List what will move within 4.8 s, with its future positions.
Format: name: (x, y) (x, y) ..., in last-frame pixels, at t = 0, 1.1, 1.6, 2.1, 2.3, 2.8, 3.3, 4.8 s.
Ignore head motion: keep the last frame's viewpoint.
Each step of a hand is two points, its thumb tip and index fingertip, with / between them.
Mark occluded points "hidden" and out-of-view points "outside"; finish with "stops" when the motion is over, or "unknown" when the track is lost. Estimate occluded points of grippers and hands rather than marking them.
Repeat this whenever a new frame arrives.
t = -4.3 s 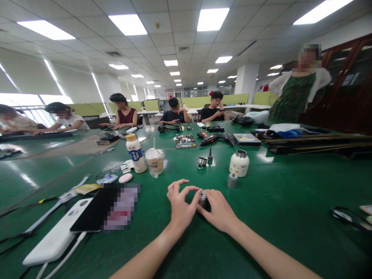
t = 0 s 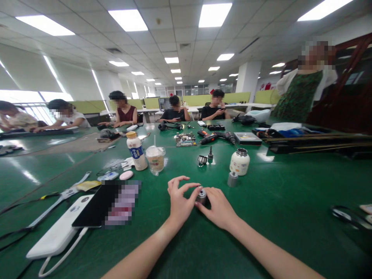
left hand: (196, 187)/(198, 185) (201, 191)/(205, 189) (199, 189)/(203, 186) (200, 190)/(203, 185) (201, 191)/(201, 190) (189, 192)/(190, 192) (191, 188)/(191, 189) (202, 192)/(204, 191)

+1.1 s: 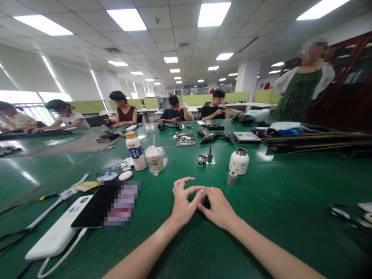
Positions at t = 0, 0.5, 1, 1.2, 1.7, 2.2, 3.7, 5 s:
left hand: (200, 191)/(204, 188) (198, 189)/(202, 186) (200, 190)/(202, 185) (200, 190)/(200, 190) (188, 192)/(189, 192) (191, 188)/(190, 189) (201, 192)/(204, 191) (202, 192)/(203, 191)

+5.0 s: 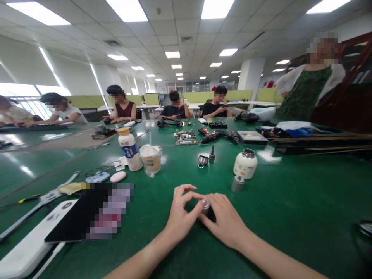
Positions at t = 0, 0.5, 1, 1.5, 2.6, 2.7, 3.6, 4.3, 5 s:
left hand: (204, 201)/(205, 200) (205, 202)/(206, 199) (205, 202)/(207, 199) (194, 197)/(196, 194) (204, 201)/(205, 198) (203, 200)/(207, 199) (196, 194)/(199, 192) (194, 196)/(197, 194) (200, 202)/(207, 192)

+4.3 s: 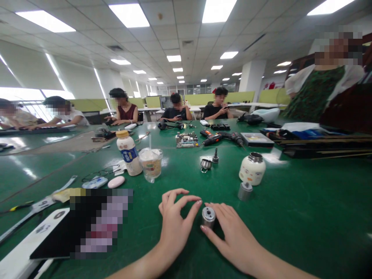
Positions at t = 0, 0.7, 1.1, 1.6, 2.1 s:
left hand: (198, 205)/(201, 202) (205, 213)/(212, 202) (208, 210)/(212, 199) (208, 210)/(210, 206) (195, 208)/(197, 203)

